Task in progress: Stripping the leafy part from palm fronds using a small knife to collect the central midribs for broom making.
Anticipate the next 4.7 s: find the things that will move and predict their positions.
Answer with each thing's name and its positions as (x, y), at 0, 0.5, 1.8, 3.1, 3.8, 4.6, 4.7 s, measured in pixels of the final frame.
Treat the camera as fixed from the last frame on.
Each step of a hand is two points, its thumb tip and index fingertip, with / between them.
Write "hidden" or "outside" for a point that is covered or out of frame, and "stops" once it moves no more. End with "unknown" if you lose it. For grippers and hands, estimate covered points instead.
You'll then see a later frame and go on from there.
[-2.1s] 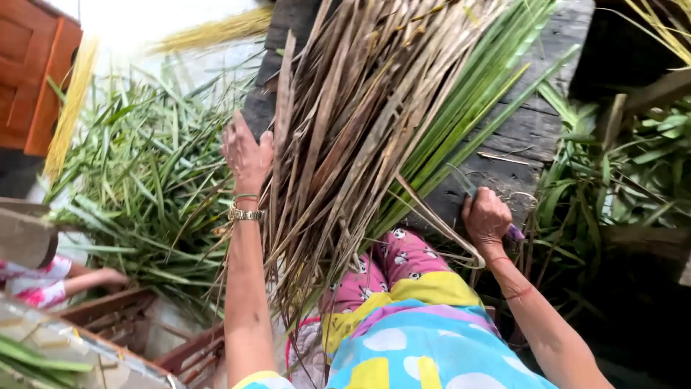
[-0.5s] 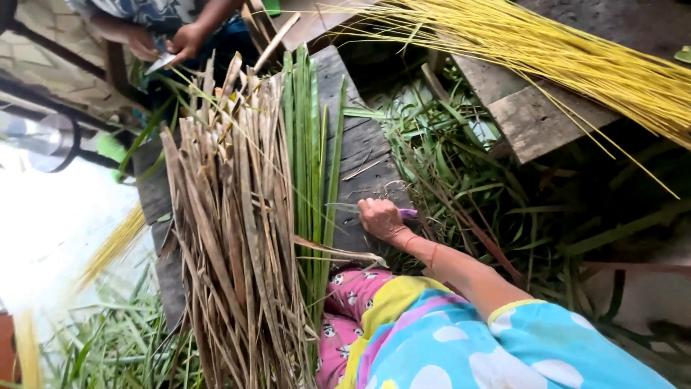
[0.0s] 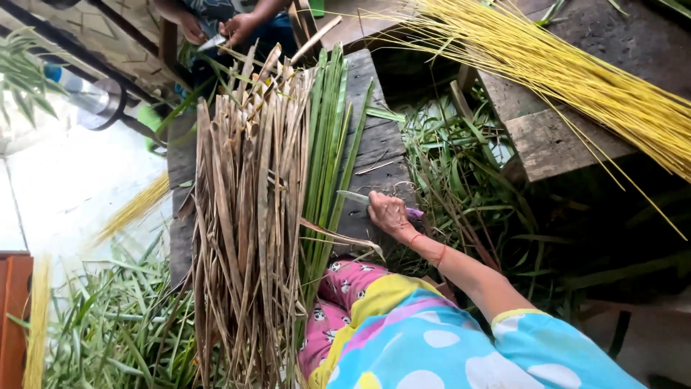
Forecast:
small knife with purple handle: (378, 203) (403, 204) (397, 229) (396, 247) (381, 245) (364, 197) (364, 192)
dried palm leaflet with thin midrib: hidden hidden (338, 160) (359, 156) (347, 146) (363, 143) (360, 143)
right hand: (370, 206)/(373, 202) (393, 203)/(390, 199) (396, 240)/(392, 228) (393, 257)/(382, 238) (373, 254)/(368, 235) (356, 207)/(359, 195) (358, 201)/(358, 187)

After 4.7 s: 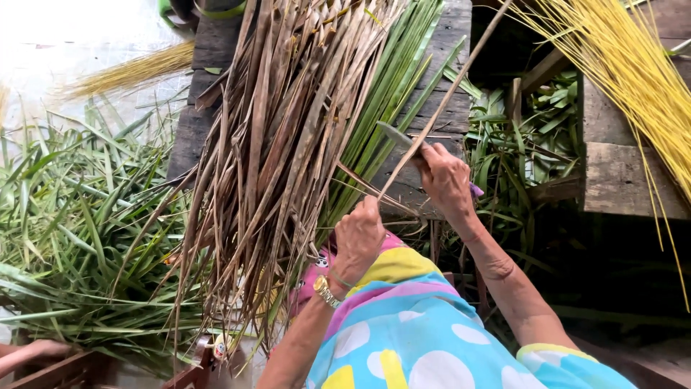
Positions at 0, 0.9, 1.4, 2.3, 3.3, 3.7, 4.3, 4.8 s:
small knife with purple handle: (421, 155) (664, 50) (690, 152) (442, 182) (513, 132) (512, 258) (440, 225) (413, 221)
dried palm leaflet with thin midrib: (445, 102) (469, 142) (325, 108) (432, 135) (296, 323) (324, 262) (347, 213) (358, 190)
stripped dried leaf blade: hidden hidden hidden hidden (494, 118) (501, 187) hidden hidden
left hand: (370, 217)/(374, 213) (273, 255)/(271, 249) (252, 249)/(245, 240) (374, 223)/(378, 220) (258, 342)/(261, 333) (373, 216)/(385, 215) (411, 219)/(415, 222) (356, 212)/(363, 215)
right hand: (412, 162)/(416, 146) (662, 51)/(650, 57) (684, 84)/(676, 65) (416, 176)/(424, 198) (480, 123)/(506, 136) (503, 262)/(512, 257) (439, 233)/(430, 213) (404, 230)/(409, 228)

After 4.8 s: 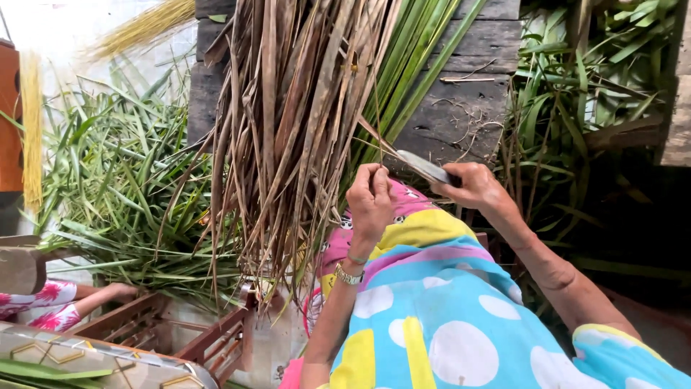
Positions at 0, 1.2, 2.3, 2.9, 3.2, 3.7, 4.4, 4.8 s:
small knife with purple handle: (445, 177) (560, 128) (457, 183) (440, 191) (437, 192) (453, 172) (428, 187) (442, 176)
dried palm leaflet with thin midrib: (381, 146) hidden (496, 84) (494, 93) (495, 101) (491, 101) (492, 102) (472, 109)
bent dried leaf strip with hooked end: (391, 149) (474, 109) (504, 83) stops
left hand: (379, 171)/(387, 174) (412, 170)/(413, 173) (437, 173)/(442, 177) (439, 179)/(440, 187) (435, 185)/(432, 198) (432, 193)/(437, 196) (420, 185)/(430, 188) (416, 197)/(423, 204)
right hand: (434, 188)/(440, 185) (556, 135)/(566, 122) (456, 192)/(451, 153) (442, 198)/(432, 173) (441, 201)/(430, 179) (452, 181)/(447, 164) (427, 194)/(422, 174) (437, 178)/(432, 162)

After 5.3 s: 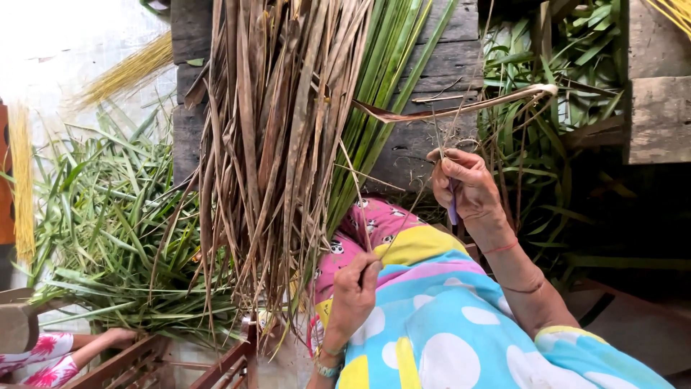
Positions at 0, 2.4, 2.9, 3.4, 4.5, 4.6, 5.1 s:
small knife with purple handle: (447, 173) (481, 141) (581, 114) (589, 159) (400, 206) (402, 206) (406, 199)
dried palm leaflet with thin midrib: (448, 135) hidden hidden hidden (448, 77) (450, 82) (449, 88)
right hand: (442, 165)/(429, 159) (486, 111)/(475, 103) (585, 85)/(580, 87) (579, 150)/(580, 159) (405, 220)/(389, 186) (406, 220)/(392, 187) (408, 209)/(400, 199)

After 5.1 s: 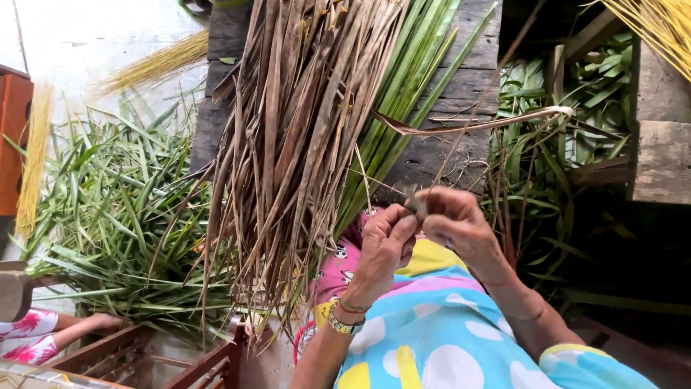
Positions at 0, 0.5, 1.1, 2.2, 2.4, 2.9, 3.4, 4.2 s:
small knife with purple handle: (420, 211) (414, 215) (429, 202) (426, 186) (446, 169) (445, 159) (406, 224) (425, 210)
dried palm leaflet with thin midrib: (473, 111) (477, 120) (455, 132) (425, 189) (431, 184) (437, 176) (457, 133) (437, 182)
left hand: (412, 218)/(415, 230) (411, 224)/(414, 236) (411, 234)/(411, 248) (362, 311)/(356, 325) (349, 334)/(345, 348) (366, 312)/(370, 308) (397, 234)/(405, 244) (382, 280)/(386, 291)
right hand: (421, 220)/(415, 210) (414, 222)/(412, 219) (417, 216)/(413, 212) (425, 183)/(414, 182) (443, 158)/(434, 160) (438, 157)/(432, 155) (402, 230)/(409, 231) (423, 213)/(412, 210)

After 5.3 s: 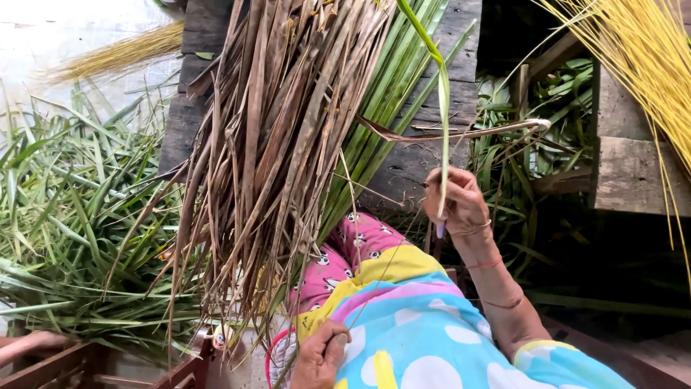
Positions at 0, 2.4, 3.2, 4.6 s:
small knife with purple handle: (442, 194) (557, 194) (443, 220) (424, 215)
dried palm leaflet with thin midrib: (434, 192) hidden (414, 207) (419, 211)
right hand: (440, 186)/(426, 183) (542, 194)/(549, 179) (436, 206)/(426, 185) (421, 221)/(418, 214)

